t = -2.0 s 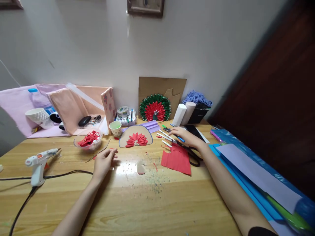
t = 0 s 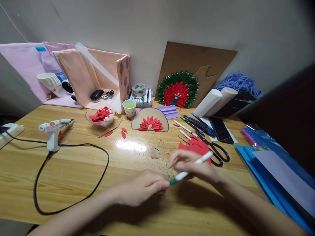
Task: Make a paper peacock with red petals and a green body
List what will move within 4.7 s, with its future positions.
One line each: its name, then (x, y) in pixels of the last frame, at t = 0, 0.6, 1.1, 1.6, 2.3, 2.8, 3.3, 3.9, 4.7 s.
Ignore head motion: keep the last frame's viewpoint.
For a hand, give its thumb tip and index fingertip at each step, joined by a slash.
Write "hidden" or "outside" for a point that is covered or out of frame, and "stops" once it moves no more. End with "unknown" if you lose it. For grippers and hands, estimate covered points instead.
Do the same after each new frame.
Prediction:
green marker with white barrel: (191, 168) (169, 151) (168, 151) (168, 151) (168, 148) (169, 150) (170, 149) (171, 150) (173, 151)
left hand: (165, 179)/(156, 197) (162, 171)/(159, 163) (159, 168)/(158, 164) (158, 165)/(156, 167) (157, 164)/(156, 164) (157, 164)/(155, 165) (156, 163)/(154, 165) stops
right hand: (181, 155)/(175, 157) (162, 149)/(159, 148) (161, 150)/(159, 151) (161, 151)/(158, 151) (162, 150)/(159, 150) (162, 149)/(160, 150) (162, 151)/(160, 151) (163, 151)/(161, 151) (164, 150)/(163, 151)

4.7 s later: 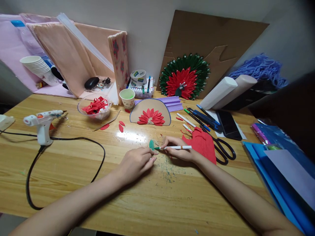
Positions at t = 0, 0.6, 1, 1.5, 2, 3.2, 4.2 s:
green marker with white barrel: (174, 147) (174, 146) (173, 144) (171, 148) (171, 149) (172, 146) (171, 155)
left hand: (154, 159)/(154, 160) (148, 148)/(148, 151) (149, 150)/(148, 136) (156, 155)/(157, 137) (155, 156)/(156, 135) (150, 154)/(157, 140) (154, 152)/(148, 148)
right hand: (165, 147)/(163, 147) (165, 146)/(164, 146) (166, 144)/(162, 143) (162, 152)/(160, 151) (162, 151)/(158, 150) (164, 147)/(161, 147) (161, 153)/(162, 153)

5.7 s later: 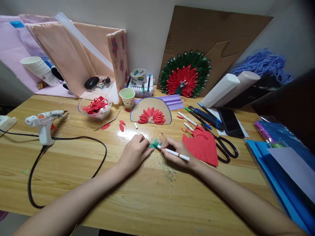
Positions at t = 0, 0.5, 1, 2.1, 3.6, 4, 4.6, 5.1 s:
green marker with white barrel: (173, 153) (174, 147) (175, 148) (175, 150) (177, 152) (176, 147) (182, 139) (180, 141)
left hand: (152, 148)/(149, 147) (152, 149)/(149, 147) (152, 148)/(149, 147) (152, 149)/(149, 148) (153, 148)/(148, 148) (153, 149)/(148, 148) (160, 150)/(157, 139) (160, 146)/(159, 142)
right hand: (163, 148)/(164, 149) (164, 146)/(165, 146) (165, 145)/(167, 147) (165, 148)/(165, 150) (168, 147)/(168, 148) (169, 145)/(168, 145) (169, 136)/(173, 138) (167, 137)/(172, 143)

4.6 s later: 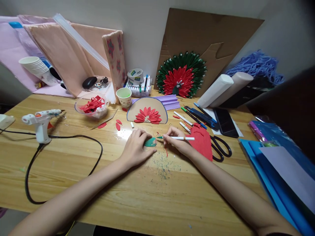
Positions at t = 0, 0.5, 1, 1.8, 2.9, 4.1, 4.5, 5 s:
green marker with white barrel: (176, 138) (174, 140) (175, 142) (175, 142) (175, 143) (174, 150) (175, 155) (176, 155)
right hand: (163, 135)/(167, 137) (161, 136)/(166, 142) (162, 138)/(167, 144) (161, 139)/(166, 144) (161, 139)/(167, 145) (159, 146)/(166, 151) (160, 148)/(167, 153) (160, 147)/(167, 154)

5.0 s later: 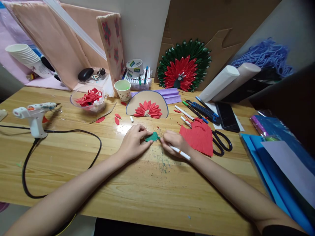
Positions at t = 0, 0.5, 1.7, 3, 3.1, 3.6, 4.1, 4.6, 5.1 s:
green marker with white barrel: (176, 149) (177, 152) (176, 136) (170, 141) (169, 139) (172, 139) (172, 137) (172, 136) (173, 137)
small cardboard peacock body cutout: (152, 137) (152, 137) (154, 142) stops
left hand: (152, 141)/(154, 134) (152, 141)/(154, 135) (159, 151)/(152, 126) (155, 150)/(154, 127) stops
right hand: (161, 142)/(167, 148) (161, 144)/(169, 151) (165, 135)/(164, 134) (159, 144)/(159, 143) (159, 143)/(159, 142) (160, 141)/(161, 140) (160, 141)/(163, 141) (161, 139)/(164, 139) (160, 142)/(165, 142)

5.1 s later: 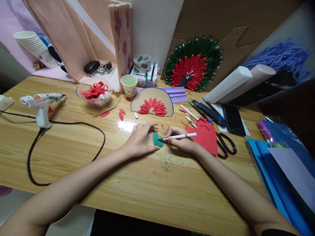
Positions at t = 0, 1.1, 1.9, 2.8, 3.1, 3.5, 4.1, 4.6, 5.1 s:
left hand: (158, 148)/(159, 126) (158, 147)/(157, 127) (158, 146)/(157, 142) stops
right hand: (164, 140)/(169, 140) (166, 136)/(164, 135) (165, 136)/(163, 134) (166, 137)/(165, 136) (167, 137)/(164, 136) (167, 137)/(165, 137) (167, 138)/(165, 138) (168, 139)/(167, 139) (169, 139)/(168, 140)

